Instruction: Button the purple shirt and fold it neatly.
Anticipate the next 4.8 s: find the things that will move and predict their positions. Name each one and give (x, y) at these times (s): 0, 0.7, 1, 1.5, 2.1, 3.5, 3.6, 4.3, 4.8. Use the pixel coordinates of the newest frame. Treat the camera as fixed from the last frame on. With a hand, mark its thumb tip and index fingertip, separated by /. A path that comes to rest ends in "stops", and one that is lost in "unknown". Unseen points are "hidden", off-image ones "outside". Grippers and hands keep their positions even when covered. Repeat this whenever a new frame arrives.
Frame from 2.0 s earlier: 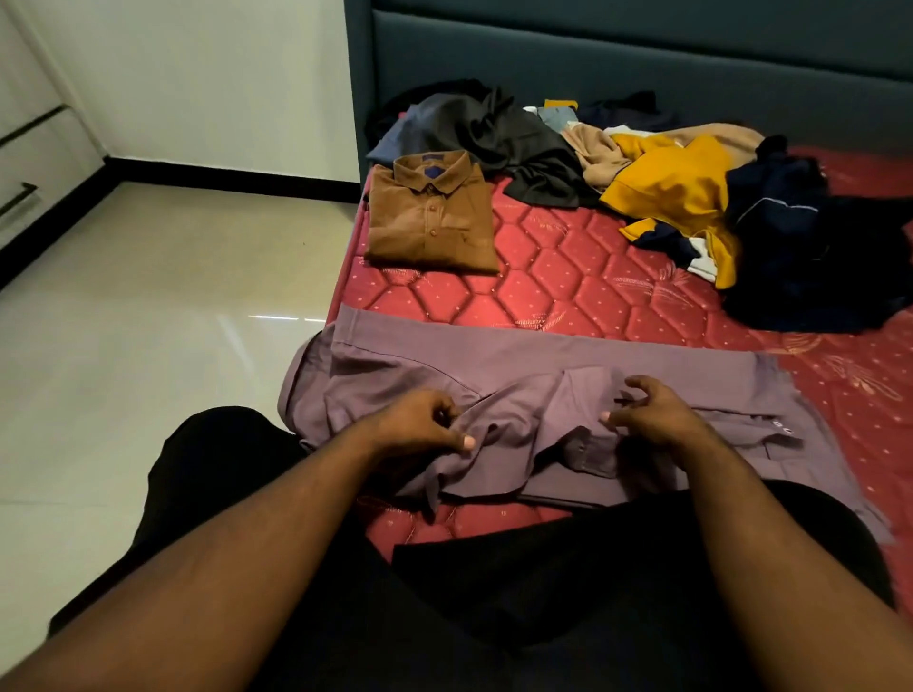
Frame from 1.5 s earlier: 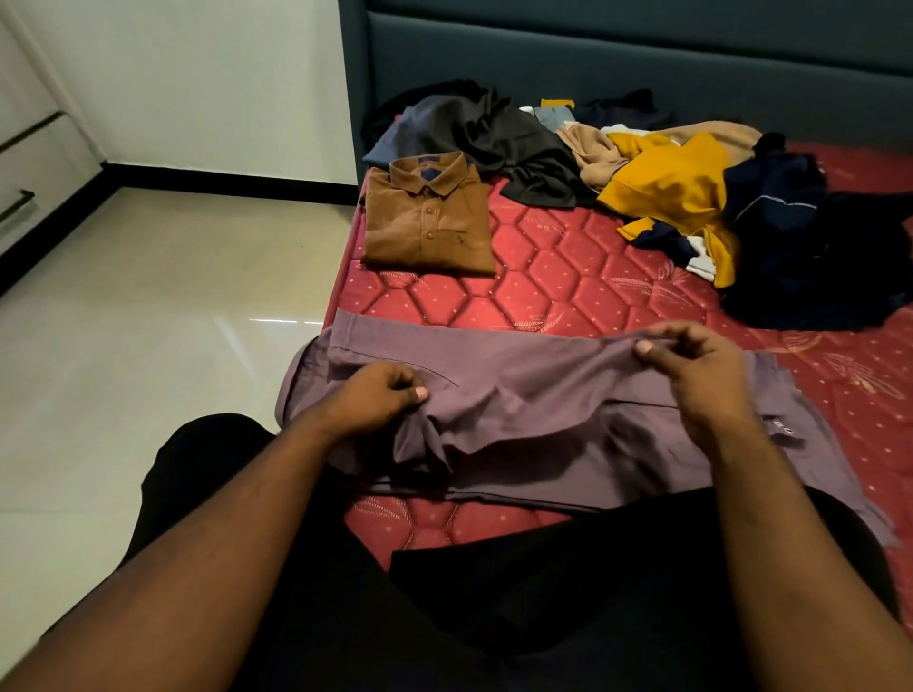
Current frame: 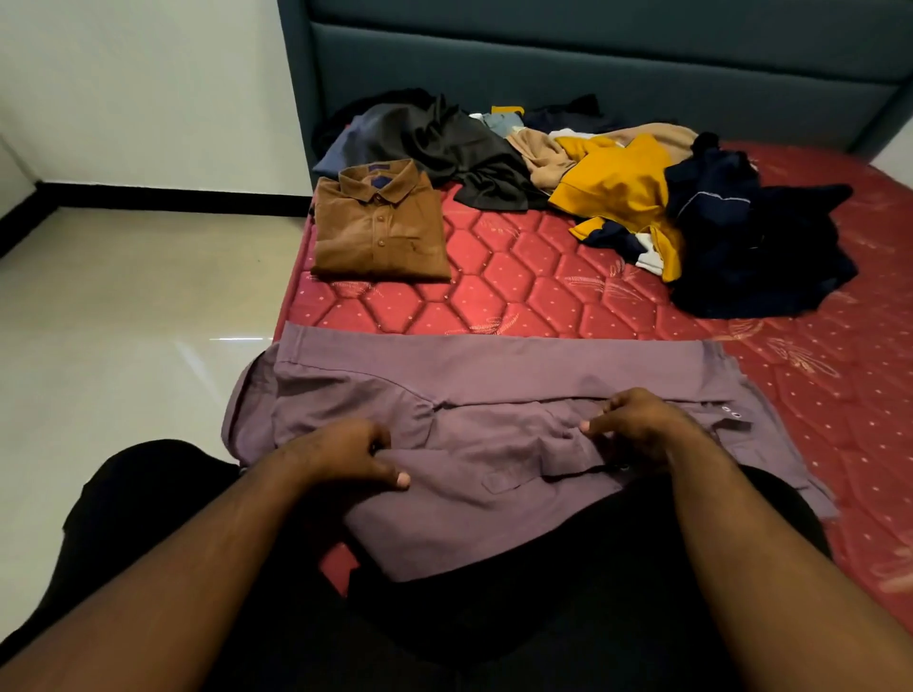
purple button-up shirt: (506, 435) (508, 416) (528, 417) (554, 421) (525, 424) (492, 394) (487, 400) (522, 386) (510, 377)
left hand: (407, 478)/(376, 466) (480, 348)/(456, 353) (517, 340)/(503, 349) (560, 339)/(545, 346) (516, 381)/(503, 339) (286, 371)/(238, 334) (329, 391)/(312, 376) (292, 399)/(284, 391) (400, 418)/(375, 419)
right hand: (582, 437)/(599, 431) (685, 362)/(725, 352) (661, 347)/(688, 366) (720, 358)/(726, 369) (601, 363)/(623, 336) (351, 403)/(379, 355) (354, 393)/(382, 352) (434, 437)/(454, 379) (466, 413)/(481, 403)

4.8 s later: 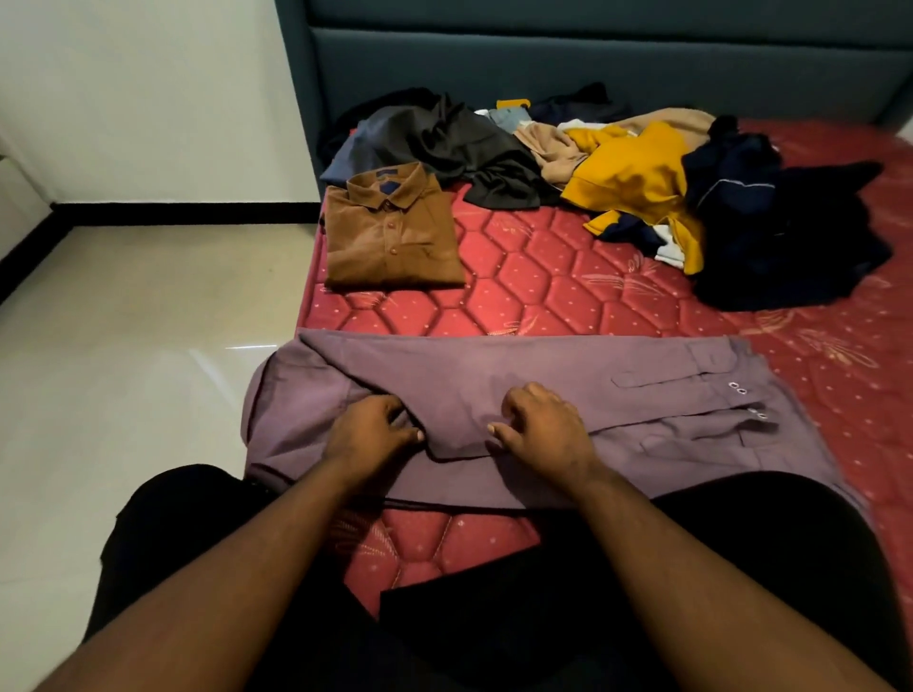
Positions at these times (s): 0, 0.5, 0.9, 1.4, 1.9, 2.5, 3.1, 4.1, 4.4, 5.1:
purple button-up shirt: (535, 385) (524, 425) (528, 433) (532, 420) (518, 408) (507, 407) (515, 410) (525, 412) (551, 419) (542, 412)
left hand: (425, 431)/(400, 434) (412, 549)/(443, 557) (434, 530)/(433, 543) (407, 381)/(442, 339) (419, 353)/(424, 315) (451, 439)/(465, 404) (464, 467)/(477, 435) (403, 446)/(396, 387) (548, 390)/(545, 352) (742, 430)/(705, 369)
right hand: (491, 424)/(506, 413) (570, 479)/(529, 424) (581, 515)/(548, 444) (741, 439)/(723, 421) (690, 381)/(692, 353) (692, 408)/(759, 378) (824, 414)/(866, 405) (573, 428)/(590, 374) (563, 416)/(569, 368) (762, 364)/(773, 378)

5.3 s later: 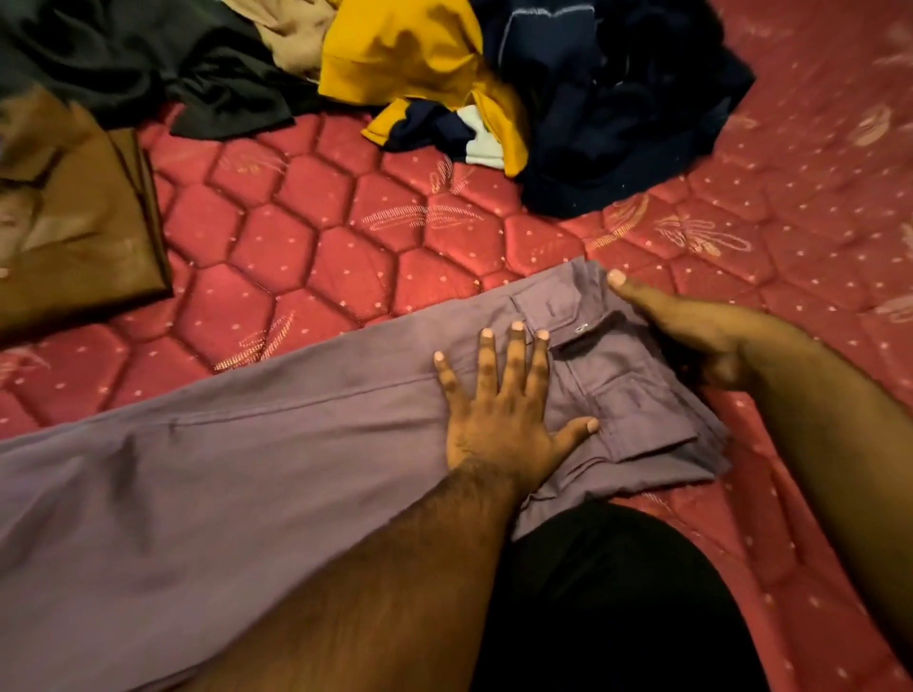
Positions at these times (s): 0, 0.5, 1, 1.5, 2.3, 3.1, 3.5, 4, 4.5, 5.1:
purple button-up shirt: (314, 471) (313, 439) (233, 468) (231, 485) (161, 481) (132, 495) (155, 501) (100, 533) outside (204, 493)
left hand: (592, 410)/(536, 330) (618, 319)/(566, 265) (505, 343)/(518, 336) (509, 370)/(503, 348) (447, 305)/(426, 317) outside outside outside outside outside
right hand: (590, 287)/(581, 337) (620, 285)/(612, 277) (552, 337)/(541, 329) (556, 355)/(565, 355) (435, 434)/(416, 378) outside outside/(32, 591) outside unknown

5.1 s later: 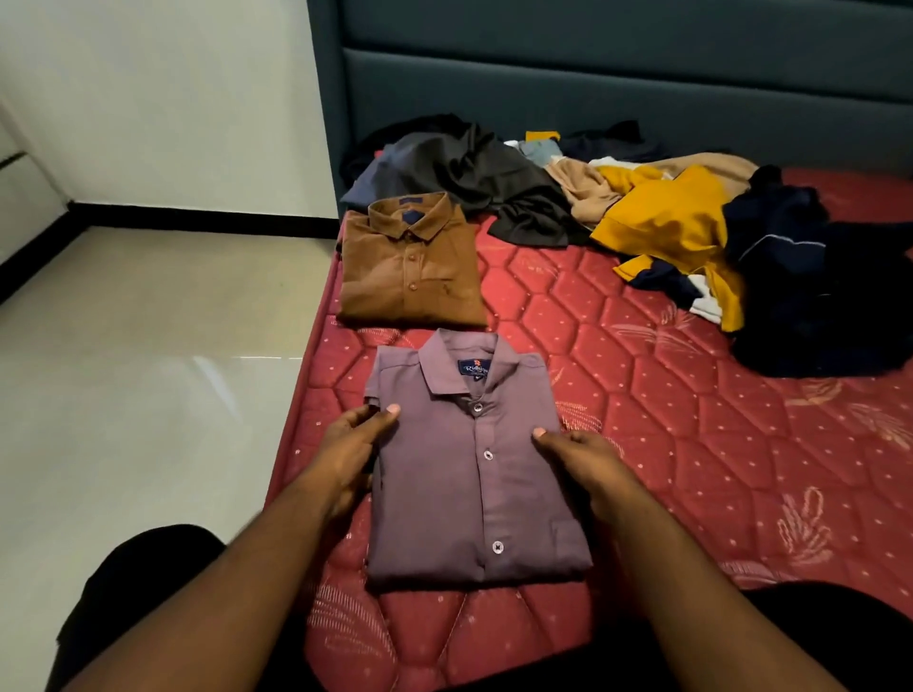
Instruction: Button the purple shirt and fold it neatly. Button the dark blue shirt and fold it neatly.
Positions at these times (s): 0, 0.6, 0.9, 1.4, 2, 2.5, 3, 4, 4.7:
purple button-up shirt: (478, 464) (396, 185) (397, 212) (394, 288) stops
dark blue button-up shirt: (820, 282) (820, 282) (820, 282) (820, 282) (820, 282) (775, 321) (548, 418) (472, 336) (579, 102)
left hand: (401, 406)/(398, 406) (376, 245)/(364, 212) (383, 257)/(357, 238) (396, 281)/(398, 238) (660, 365)/(640, 327) (693, 352)/(687, 316) (404, 454)/(406, 433) (452, 245)/(454, 241) unknown
right hand: (529, 434)/(535, 453) (491, 249)/(482, 241) (451, 264)/(452, 265) (436, 309)/(440, 274) (700, 377)/(710, 350) (720, 378)/(718, 382) (472, 571)/(455, 537) (746, 349)/(716, 320) unknown

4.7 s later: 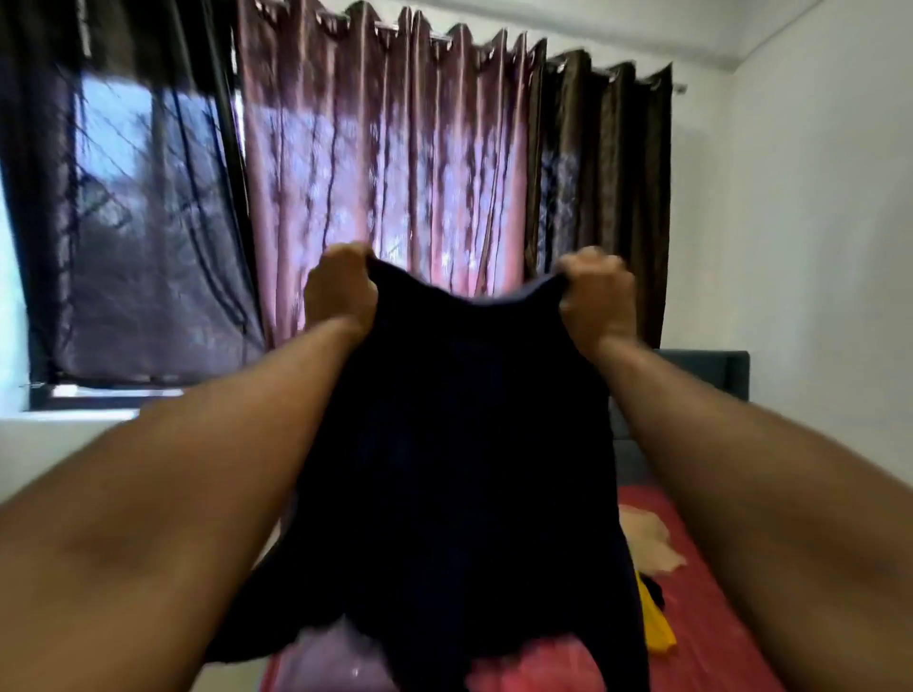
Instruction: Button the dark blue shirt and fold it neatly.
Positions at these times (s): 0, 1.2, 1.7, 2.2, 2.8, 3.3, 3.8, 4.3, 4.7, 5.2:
dark blue button-up shirt: (464, 478) outside outside outside outside outside outside outside outside outside
left hand: (370, 293)/(384, 287) outside outside outside outside outside outside outside outside outside
right hand: (563, 301)/(547, 295) outside outside outside outside outside outside outside outside outside

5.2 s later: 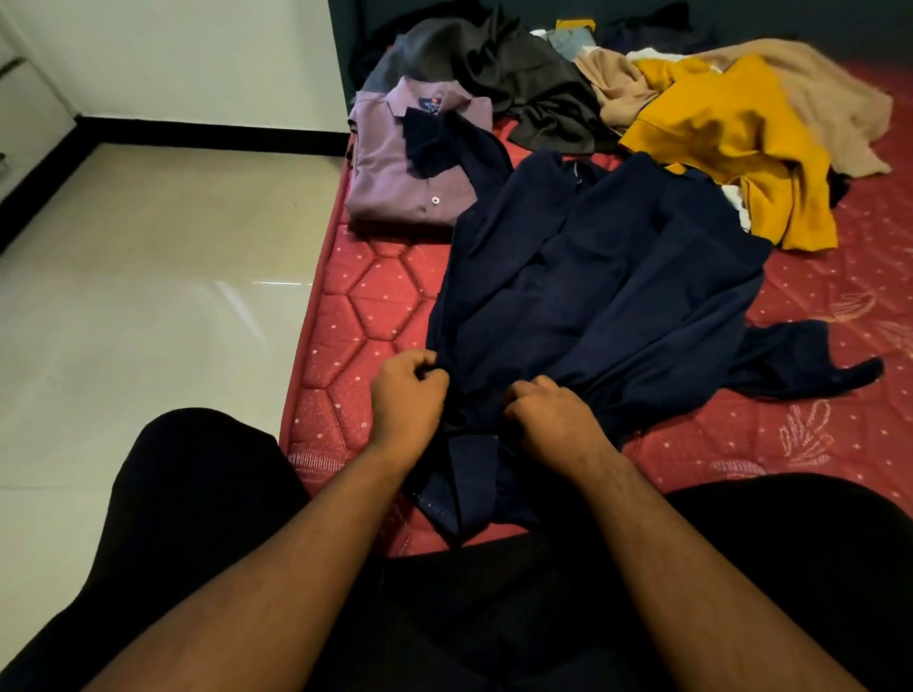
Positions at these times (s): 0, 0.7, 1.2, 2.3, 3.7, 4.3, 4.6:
left hand: (435, 378)/(449, 371) (466, 407)/(469, 400) (484, 405)/(485, 395) (488, 414)/(480, 406) (486, 426)/(479, 417) (484, 418)/(480, 402) (485, 428)/(481, 421)
right hand: (499, 421)/(499, 419) (494, 410)/(494, 415) (493, 405)/(495, 409) (490, 400)/(481, 412) (495, 417)/(514, 405) (498, 407)/(513, 398) (497, 414)/(521, 397)

